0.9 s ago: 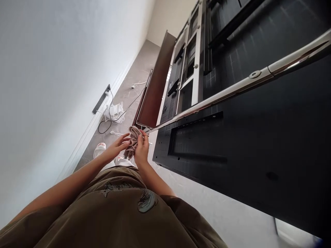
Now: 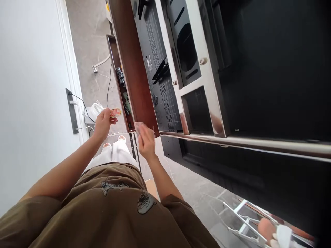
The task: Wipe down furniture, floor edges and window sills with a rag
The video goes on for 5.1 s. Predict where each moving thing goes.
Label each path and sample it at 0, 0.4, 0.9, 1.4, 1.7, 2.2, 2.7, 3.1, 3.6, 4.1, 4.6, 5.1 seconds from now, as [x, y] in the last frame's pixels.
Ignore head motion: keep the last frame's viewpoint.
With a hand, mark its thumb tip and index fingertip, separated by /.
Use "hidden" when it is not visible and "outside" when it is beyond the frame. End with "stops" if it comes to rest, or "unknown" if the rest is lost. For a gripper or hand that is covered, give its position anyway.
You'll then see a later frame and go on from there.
grey-brown cleaning rag: [142, 129] [139, 97] [147, 129] [140, 81] [148, 127] [139, 57] [150, 114] [140, 76] outside outside outside [124, 34]
small white remote with pink pattern: [115, 113] [108, 119] [113, 118] [107, 123] [103, 122] [85, 130] [76, 109] [62, 104] [91, 56] [99, 32] [103, 17] outside
left hand: [112, 108]/[114, 116] [102, 113]/[105, 120] [109, 112]/[111, 119] [104, 118]/[106, 124] [99, 117]/[102, 123] [79, 127]/[83, 129] [76, 111]/[76, 111] [56, 102]/[62, 107] [83, 47]/[90, 62] [92, 21]/[98, 38] [98, 14]/[103, 19] outside
right hand: [140, 136]/[138, 127] [125, 93]/[119, 85] [139, 136]/[137, 124] [140, 85]/[139, 75] [142, 133]/[139, 123] [125, 53]/[123, 45] [143, 118]/[143, 107] [132, 81]/[129, 74] outside outside outside [113, 33]/[109, 42]

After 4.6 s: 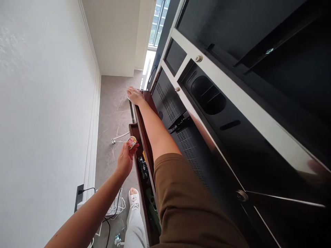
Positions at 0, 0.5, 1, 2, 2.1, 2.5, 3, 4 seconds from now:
grey-brown cleaning rag: [133, 94] [158, 171] [132, 94] [165, 205] outside [160, 164] [175, 225] outside
small white remote with pink pattern: [131, 143] [127, 130] [135, 120] [136, 132] [146, 142] [148, 151] [147, 177] [196, 244]
left hand: [126, 142]/[131, 142] [122, 131]/[127, 128] [130, 118]/[135, 120] [130, 133]/[139, 132] [138, 141]/[145, 143] [142, 148]/[145, 152] [136, 177]/[144, 181] [188, 240]/[186, 244]
right hand: [127, 91]/[125, 96] [145, 175]/[137, 178] [129, 89]/[126, 93] [153, 217]/[143, 217] outside [161, 167]/[154, 157] [166, 240]/[159, 216] outside

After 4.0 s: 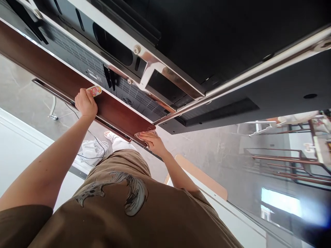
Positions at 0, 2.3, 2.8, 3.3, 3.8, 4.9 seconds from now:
grey-brown cleaning rag: [146, 136] outside outside outside outside hidden
small white remote with pink pattern: [95, 91] outside outside outside hidden hidden
left hand: [87, 91]/[90, 95] outside unknown
right hand: [146, 139]/[137, 138] outside unknown

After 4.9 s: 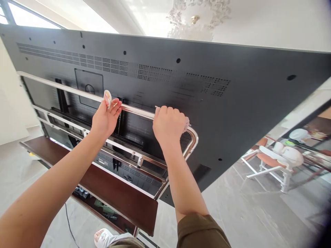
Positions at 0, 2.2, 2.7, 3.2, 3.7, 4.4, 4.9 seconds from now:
grey-brown cleaning rag: [185, 123] hidden hidden [33, 116] [98, 166] [94, 180] [100, 187]
small white remote with pink pattern: [108, 99] outside outside outside [83, 167] [84, 173] [94, 184]
left hand: [103, 97]/[112, 100] outside outside outside [80, 166]/[85, 164] [84, 170]/[86, 176] [90, 181]/[95, 184]

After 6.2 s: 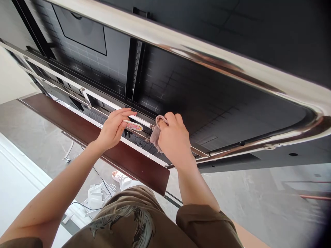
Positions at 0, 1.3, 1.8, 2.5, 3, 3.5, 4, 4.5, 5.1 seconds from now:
grey-brown cleaning rag: [157, 133] [131, 110] [131, 107] [64, 79] [75, 70] [60, 63] [31, 68] [69, 176] [128, 237]
small white remote with pink pattern: [133, 126] [90, 102] [75, 90] [45, 72] [36, 71] [25, 69] [18, 101] [35, 188] [112, 239]
left hand: [126, 121]/[132, 122] [79, 99]/[91, 102] [64, 87]/[80, 92] [35, 71]/[46, 72] [31, 73]/[37, 69] [27, 71]/[28, 65] [20, 104]/[28, 102] [27, 185]/[36, 194] [112, 235]/[112, 239]
right hand: [162, 127]/[156, 125] [100, 93]/[101, 96] [105, 96]/[104, 100] [53, 68]/[56, 71] [40, 62]/[45, 68] [28, 56]/[29, 60] [32, 63]/[19, 60] [68, 163]/[56, 161] [140, 225]/[126, 231]

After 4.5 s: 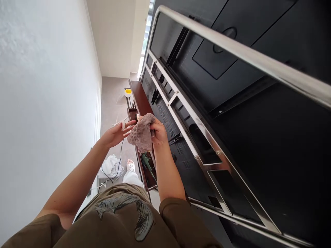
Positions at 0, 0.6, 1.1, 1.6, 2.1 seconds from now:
grey-brown cleaning rag: [142, 134] [131, 209] [138, 227] [176, 215] [170, 179]
small white remote with pink pattern: [123, 126] [120, 197] [116, 212] outside [150, 215]
left hand: [123, 122]/[121, 129] [123, 194]/[119, 197] [122, 212]/[118, 216] outside [150, 212]/[151, 219]
right hand: [147, 126]/[143, 120] [145, 211]/[134, 203] [154, 230]/[153, 225] [180, 209]/[177, 197] [169, 189]/[160, 180]

